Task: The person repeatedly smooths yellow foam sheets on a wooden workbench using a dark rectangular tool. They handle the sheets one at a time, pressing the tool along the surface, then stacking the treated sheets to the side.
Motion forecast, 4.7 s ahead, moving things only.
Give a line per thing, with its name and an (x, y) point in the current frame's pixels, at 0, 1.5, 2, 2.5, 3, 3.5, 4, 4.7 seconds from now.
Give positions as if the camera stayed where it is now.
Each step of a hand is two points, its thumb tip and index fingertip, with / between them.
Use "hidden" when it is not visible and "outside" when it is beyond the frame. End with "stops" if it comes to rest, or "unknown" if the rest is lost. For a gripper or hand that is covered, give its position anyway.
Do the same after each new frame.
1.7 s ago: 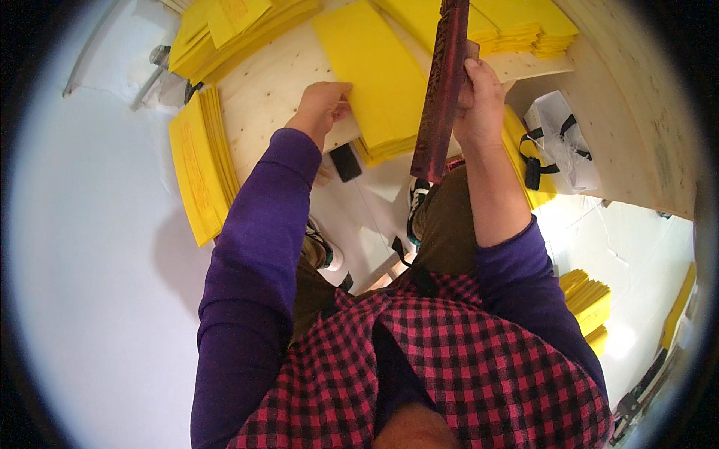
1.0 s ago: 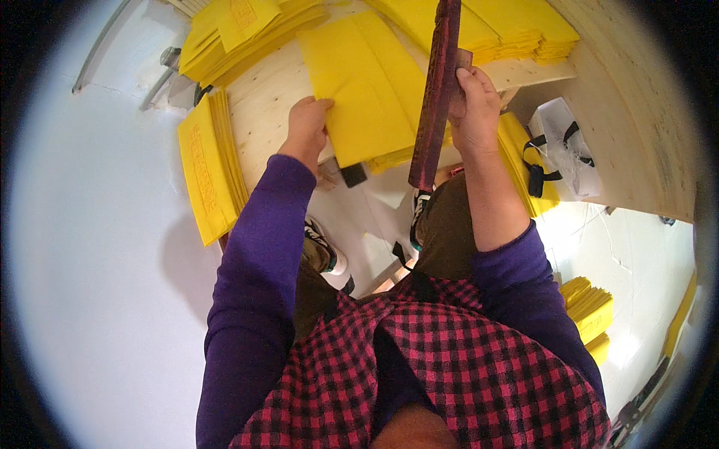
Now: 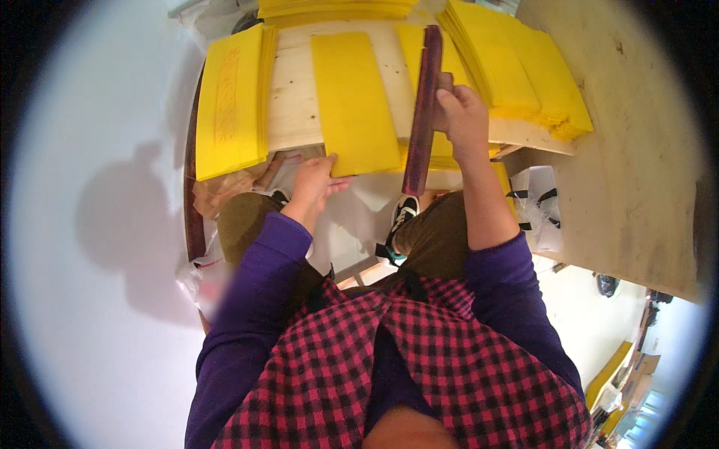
dark red wooden stamp block: (425, 108) (358, 95) (357, 95) (395, 90) (437, 125) (447, 126) (441, 126) (468, 120)
yellow rectangular sheet: (354, 101) (356, 98) (355, 98) (354, 101) (355, 100) (341, 97) (223, 99) (222, 101)
left hand: (334, 154)/(342, 160) (344, 154)/(353, 160) (341, 152)/(351, 154) (331, 149)/(340, 152) (333, 102)/(339, 106) (321, 70)/(327, 65) (206, 78)/(216, 70) (208, 63)/(207, 54)
right hand: (441, 91)/(440, 99) (349, 79)/(363, 73) (348, 79)/(363, 75) (402, 68)/(407, 75) (451, 115)/(449, 118) (461, 120)/(459, 119) (453, 119)/(452, 118) (487, 116)/(481, 113)

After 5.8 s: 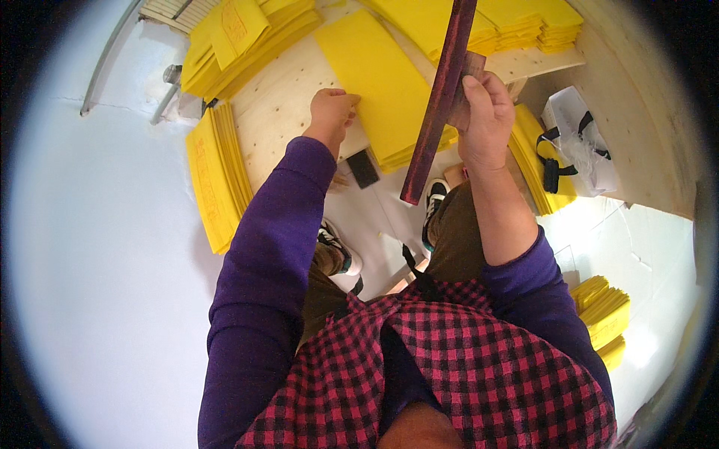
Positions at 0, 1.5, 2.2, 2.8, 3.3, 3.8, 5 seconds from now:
dark red wooden stamp block: (445, 92) (413, 99) (377, 118) (309, 117) (310, 120) (312, 124) (360, 118)
yellow rectangular sheet: (379, 81) (303, 130) (299, 133) stops
left hand: (358, 96)/(353, 95) (284, 148)/(280, 141) (309, 183)/(318, 179) (322, 187)/(331, 183) (319, 188)/(328, 184) (319, 190)/(330, 185) (291, 174)/(303, 171)
right hand: (469, 78)/(464, 81) (433, 74)/(431, 84) (384, 96)/(386, 100) (287, 110)/(305, 95) (291, 113)/(304, 97) (295, 116)/(307, 103) (363, 99)/(369, 107)

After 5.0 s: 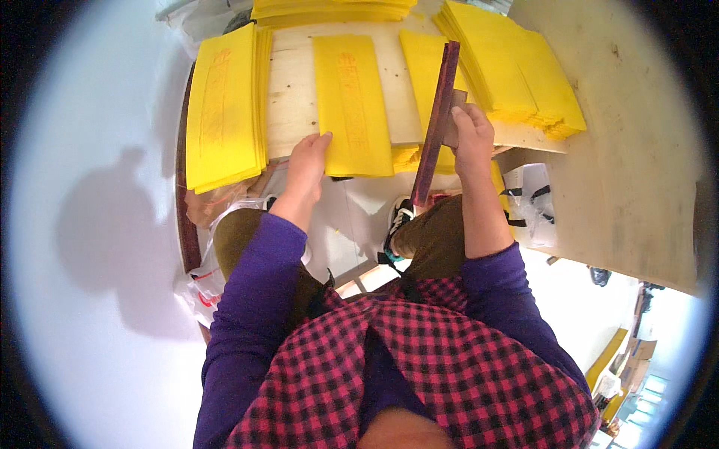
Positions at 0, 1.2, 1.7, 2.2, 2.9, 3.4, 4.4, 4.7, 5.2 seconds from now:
dark red wooden stamp block: (439, 120) (437, 124) (441, 121) (485, 127) (503, 137) (501, 136) (495, 129) (487, 127) (442, 118)
yellow rectangular sheet: (352, 103) (216, 105) stops
yellow rectangular sheet: (429, 88) (429, 88) (429, 88) (429, 88) (445, 101) (441, 98) (343, 104) stops
left hand: (327, 134)/(335, 137) (194, 111)/(200, 95) (191, 101)/(191, 92) (365, 89)/(365, 86) (423, 106)/(417, 106) (420, 104)/(416, 105) (311, 119)/(313, 116) (304, 121)/(293, 112) (320, 167)/(322, 170)
right hand: (454, 108)/(451, 117) (451, 116)/(447, 116) (456, 113)/(451, 114) (508, 119)/(505, 124) (525, 130)/(519, 131) (522, 129)/(516, 126) (516, 123)/(512, 128) (507, 120)/(504, 123) (457, 104)/(455, 109)

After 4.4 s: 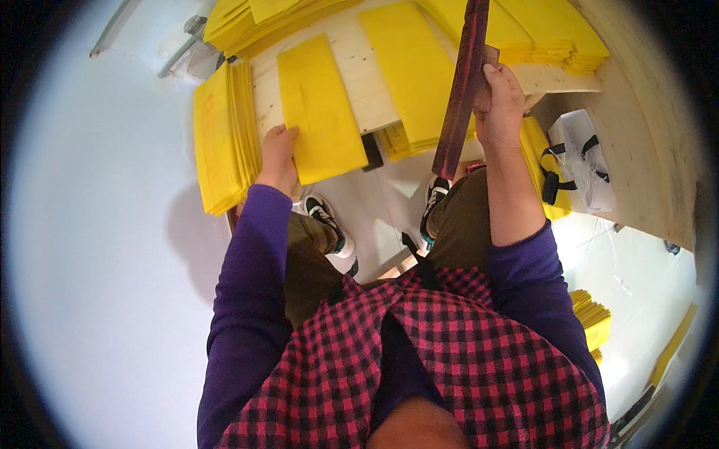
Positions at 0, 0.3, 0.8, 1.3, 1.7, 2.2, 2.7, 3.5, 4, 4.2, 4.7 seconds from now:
dark red wooden stamp block: (465, 81) (454, 81) (396, 91) (331, 96) (330, 98) (332, 98) (330, 103) (346, 79) (400, 98) (404, 99) (407, 96)
yellow rectangular sheet: (319, 107) (321, 107) (321, 105) (326, 105) (324, 104) (325, 104) (326, 105) (322, 108) (325, 105) (333, 99) (236, 120)
left hand: (297, 128)/(301, 124) (289, 133)/(282, 127) (315, 169)/(322, 170) (328, 166)/(338, 163) (331, 167)/(341, 164) (332, 167)/(344, 164) (331, 168)/(342, 164) (323, 167)/(334, 164) (306, 121)/(315, 121) (307, 99)/(313, 96) (216, 109)/(221, 97)
right hand: (488, 65)/(487, 72) (476, 65)/(474, 69) (403, 70)/(408, 76) (312, 83)/(331, 71) (311, 86)/(327, 73) (315, 86)/(330, 74) (315, 91)/(330, 81) (338, 60)/(354, 61) (409, 83)/(411, 86) (412, 82)/(413, 82) (416, 83)/(419, 86)

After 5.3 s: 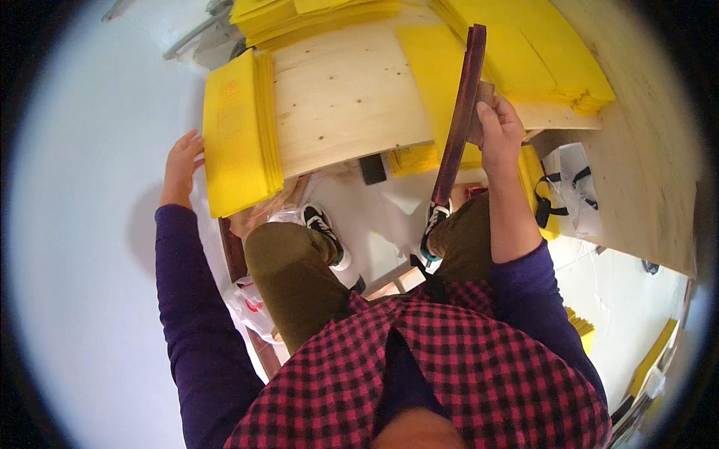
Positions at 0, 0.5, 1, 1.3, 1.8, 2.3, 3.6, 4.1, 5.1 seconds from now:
dark red wooden stamp block: (464, 111) (507, 113) (517, 121) (517, 119) (508, 116) (475, 115) (364, 104) (364, 109) (413, 96)
yellow rectangular sheet: (442, 88) (442, 88) (447, 91) (443, 88) (369, 109) (359, 113) stops
left hand: (198, 141)/(196, 132) (391, 114)/(393, 111) (430, 107)/(427, 108) (430, 94)/(429, 92) (345, 122)/(348, 116) (322, 153)/(315, 147) (362, 174)/(371, 173) (363, 175)/(371, 173) (342, 169)/(352, 165)
right hand: (481, 104)/(478, 105) (530, 104)/(524, 106) (539, 111)/(533, 111) (538, 110)/(532, 114) (529, 108)/(525, 113) (493, 102)/(489, 106) (350, 88)/(365, 79) (350, 95)/(364, 87) (422, 76)/(426, 83)

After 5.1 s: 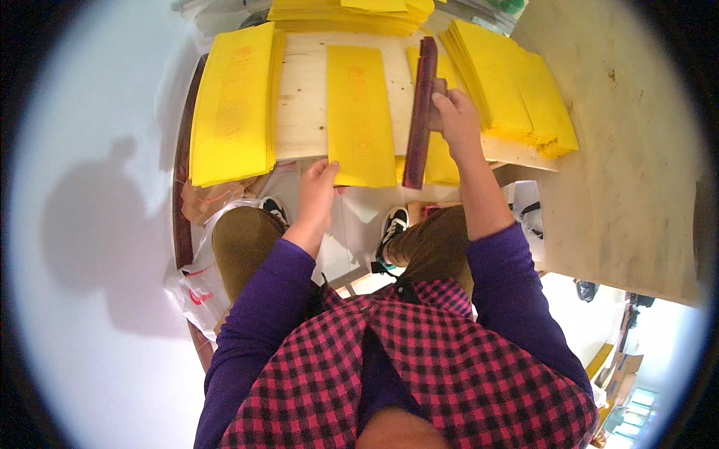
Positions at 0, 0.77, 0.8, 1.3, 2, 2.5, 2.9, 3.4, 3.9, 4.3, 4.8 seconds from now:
dark red wooden stamp block: (421, 112) (453, 148) (452, 149) (446, 146) (476, 144) (492, 151) (499, 154) (494, 152) (476, 145) (437, 135) (369, 106)
yellow rectangular sheet: (359, 114) (352, 110) (345, 110) (230, 93) (236, 97) (230, 98) stops
yellow rectangular sheet: (436, 112) (436, 112) (436, 112) (436, 112) (436, 112) (442, 120) (436, 116) (405, 114) (348, 116) (352, 114) (354, 114)
left hand: (335, 162)/(342, 162) (337, 86)/(341, 84) (333, 83)/(337, 81) (212, 77)/(222, 69) (255, 55)/(257, 44) (423, 123)/(418, 126) (424, 114)/(418, 110) (391, 107)/(382, 96) (314, 117)/(305, 107) (335, 180)/(326, 182) (345, 174)/(351, 174)
right hand: (436, 98)/(435, 104) (466, 140)/(463, 146) (466, 140)/(464, 146) (459, 139)/(456, 144) (494, 138)/(490, 141) (510, 147)/(505, 149) (517, 150)/(512, 151) (513, 148)/(507, 152) (494, 138)/(489, 140) (453, 120)/(452, 126) (365, 87)/(376, 83)

